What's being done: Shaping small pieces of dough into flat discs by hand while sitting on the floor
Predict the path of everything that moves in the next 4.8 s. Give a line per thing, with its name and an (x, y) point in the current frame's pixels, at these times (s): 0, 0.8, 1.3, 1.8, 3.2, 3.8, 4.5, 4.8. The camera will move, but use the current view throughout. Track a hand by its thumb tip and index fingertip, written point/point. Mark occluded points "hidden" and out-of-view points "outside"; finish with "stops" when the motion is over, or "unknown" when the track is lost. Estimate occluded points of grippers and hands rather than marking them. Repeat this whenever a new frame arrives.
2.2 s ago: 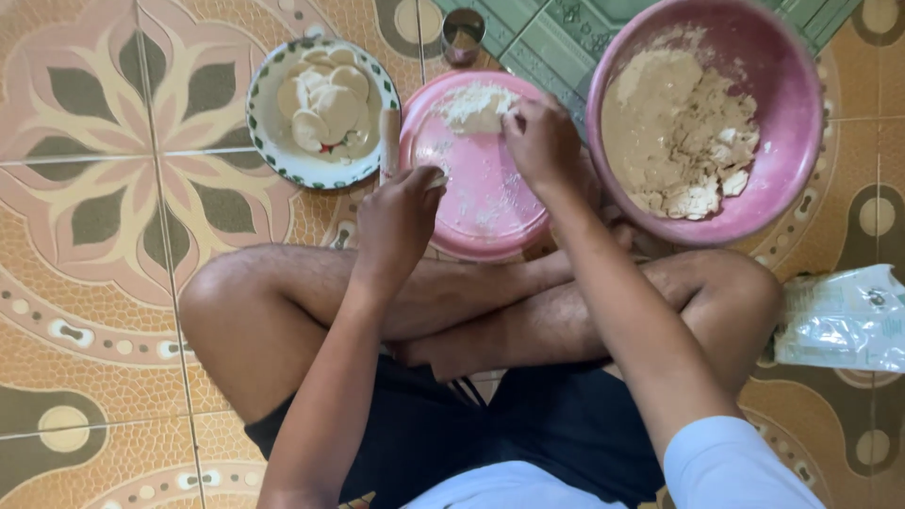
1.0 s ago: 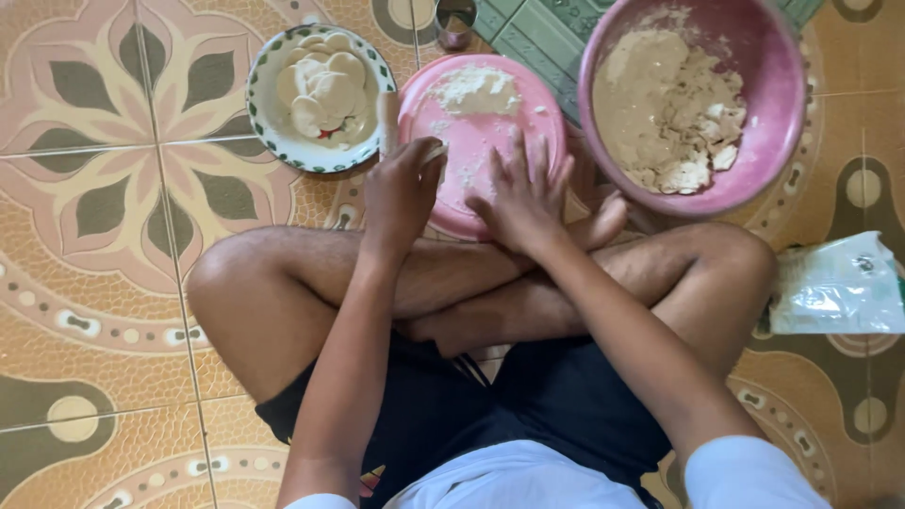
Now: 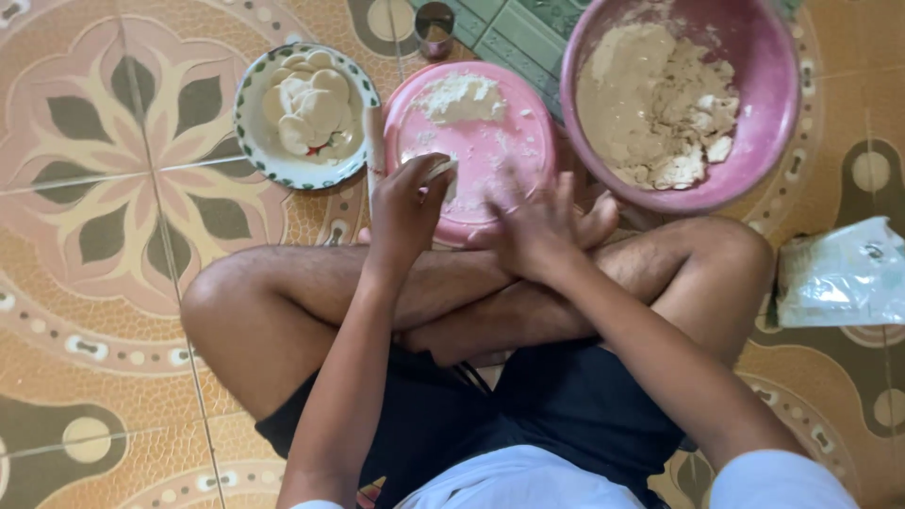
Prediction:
wooden rolling pin: (375, 163) (375, 163) (371, 164) (429, 156) (459, 164) (470, 202) (461, 123) (476, 191)
piece of white dough: (443, 173) (471, 179) (473, 168) stops
left hand: (455, 174)/(452, 157) (446, 175)/(433, 155) (384, 204)/(367, 197) (404, 178)/(413, 161) (462, 169)/(425, 135) (468, 199)/(442, 160) (464, 113)/(433, 76) (474, 181)/(449, 142)
right hand: (488, 254)/(481, 196) (499, 169)/(501, 158) (496, 169)/(498, 167) (523, 150)/(528, 148) (476, 147)/(498, 102) (477, 180)/(502, 131) (467, 93)/(500, 39) (482, 163)/(509, 112)

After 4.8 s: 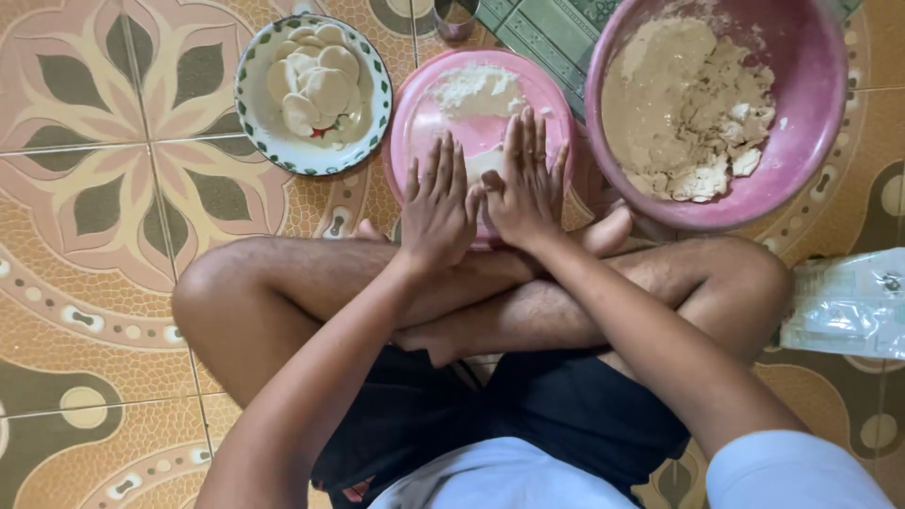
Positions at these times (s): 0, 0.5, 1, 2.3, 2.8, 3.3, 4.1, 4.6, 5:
wooden rolling pin: (478, 198) (478, 188) hidden (480, 200) (403, 142) (407, 146) (414, 147) stops
piece of white dough: (482, 165) (482, 165) (482, 165) (482, 165) (450, 184) (457, 184) stops
left hand: (477, 187)/(454, 144) (478, 183)/(458, 141) (480, 180)/(456, 134) (452, 216)/(462, 191) (415, 172)/(407, 172) (419, 175)/(411, 168) (425, 179)/(408, 175) stops
right hand: (486, 169)/(518, 118) (478, 163)/(509, 110) (479, 167)/(510, 113) (538, 158)/(535, 120) (479, 184)/(490, 137) (485, 164)/(493, 151) (511, 166)/(495, 146) (490, 176)/(499, 162) (483, 182)/(497, 168)

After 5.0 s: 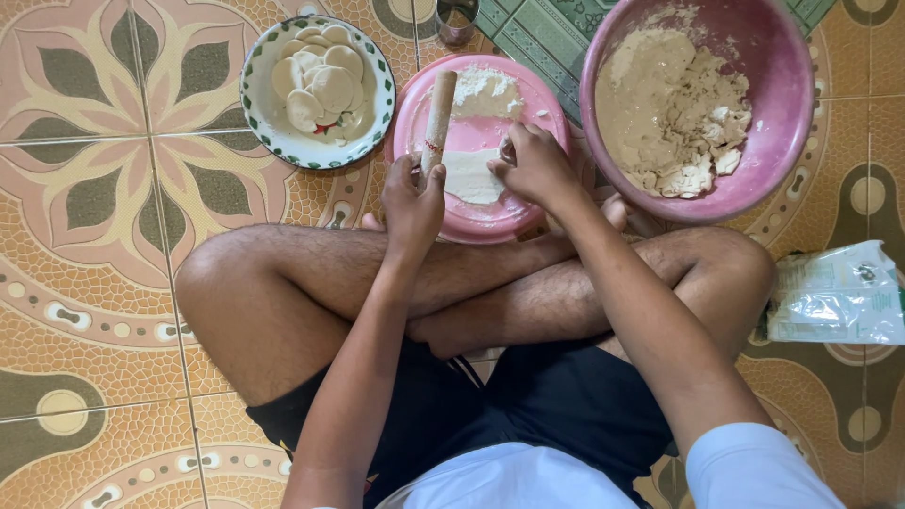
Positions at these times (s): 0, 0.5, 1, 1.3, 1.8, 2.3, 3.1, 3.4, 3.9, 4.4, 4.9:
piece of white dough: (472, 175) (471, 175) (469, 176) (469, 177) (467, 180) (468, 179) (472, 190) (475, 193) stops
right hand: (496, 173)/(510, 159) (492, 173)/(504, 164) (490, 174)/(500, 171) (481, 168)/(490, 168) (473, 174)/(479, 176) (484, 171)/(477, 169) (468, 184)/(476, 176) (462, 188)/(467, 179) (465, 191)/(468, 187) (464, 183)/(460, 180) (460, 189)/(458, 184)

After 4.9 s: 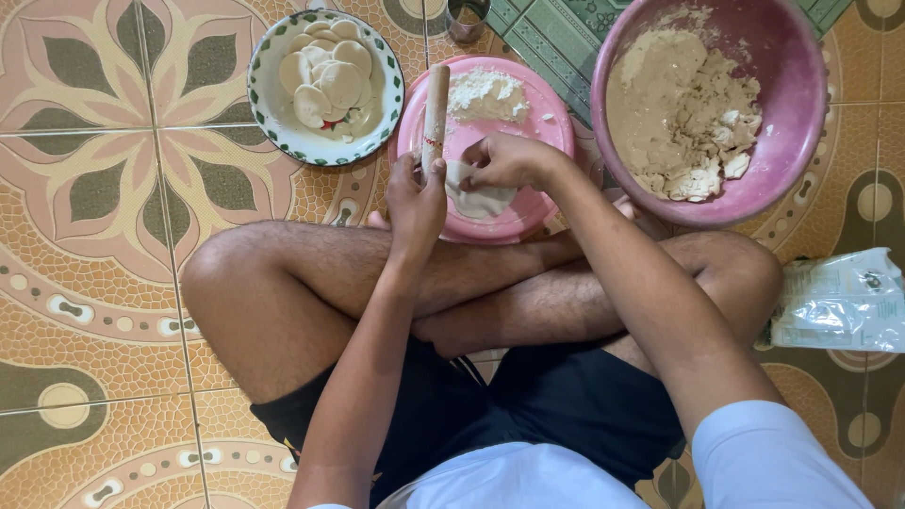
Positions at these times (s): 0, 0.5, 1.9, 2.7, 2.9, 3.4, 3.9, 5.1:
piece of white dough: (478, 195) (476, 194) (502, 160) (496, 174) (495, 175) (485, 185) (498, 188) (498, 188)
right hand: (464, 185)/(462, 180) (463, 191)/(455, 178) (495, 153)/(493, 146) (502, 192)/(515, 163) (503, 196)/(518, 165) (492, 170)/(483, 158) (485, 178)/(476, 161) (464, 203)/(484, 139)

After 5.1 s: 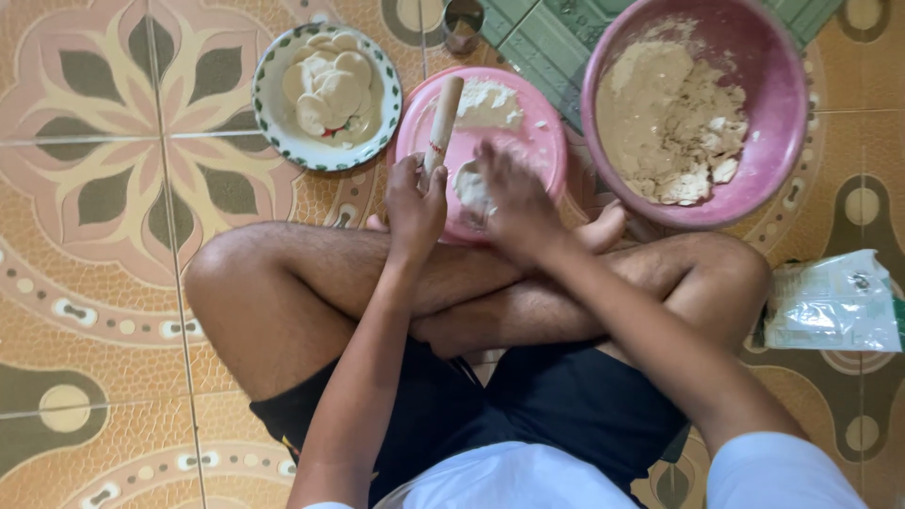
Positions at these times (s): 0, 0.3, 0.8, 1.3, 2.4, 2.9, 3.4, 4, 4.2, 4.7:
wooden rolling pin: (436, 143) (478, 163) (485, 194) (482, 133) hidden hidden (480, 91) (487, 153) (500, 215) (447, 180)
left hand: (443, 171)/(427, 161) (462, 185)/(462, 162) (483, 190)/(472, 148) (482, 128)/(452, 88) (488, 146)/(461, 104) (472, 114)/(448, 71) (468, 77)/(448, 25) (490, 142)/(468, 107) (504, 209)/(478, 167) (437, 204)/(427, 189)
right hand: (460, 204)/(477, 142) (528, 164)/(529, 148) (489, 177)/(499, 130) (488, 119)/(507, 64) (497, 145)/(512, 98) (490, 119)/(500, 61) (471, 79)/(484, 27) (486, 146)/(498, 99) (511, 196)/(512, 154) (609, 178)/(598, 125)

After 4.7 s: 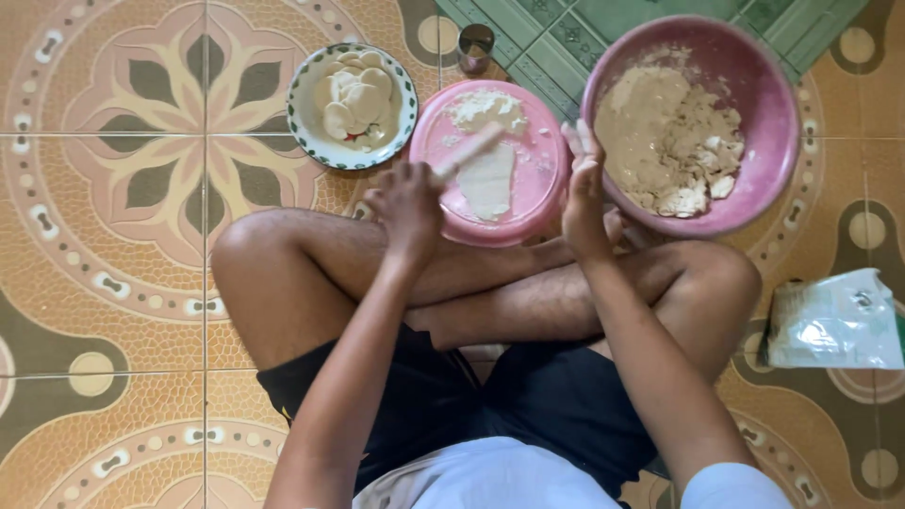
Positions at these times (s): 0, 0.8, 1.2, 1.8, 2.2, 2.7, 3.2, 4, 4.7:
wooden rolling pin: (444, 170) (402, 139) (397, 145) stops
piece of white dough: (486, 182) (486, 182) (485, 164) (486, 173) (488, 170) (489, 170) (487, 173) stops
left hand: (435, 195)/(427, 180) (408, 170)/(384, 157) (465, 160)/(465, 135) (476, 156)/(474, 145) (483, 158)/(482, 148) (482, 170)/(485, 160) (478, 174)/(484, 161) (477, 185)/(482, 165) (474, 186)/(482, 163)
right hand: (586, 161)/(581, 116) (518, 163)/(522, 153) (492, 163)/(494, 132) (501, 164)/(507, 146) (499, 160)/(503, 149) (506, 172)/(502, 168) (507, 184)/(506, 180) stops

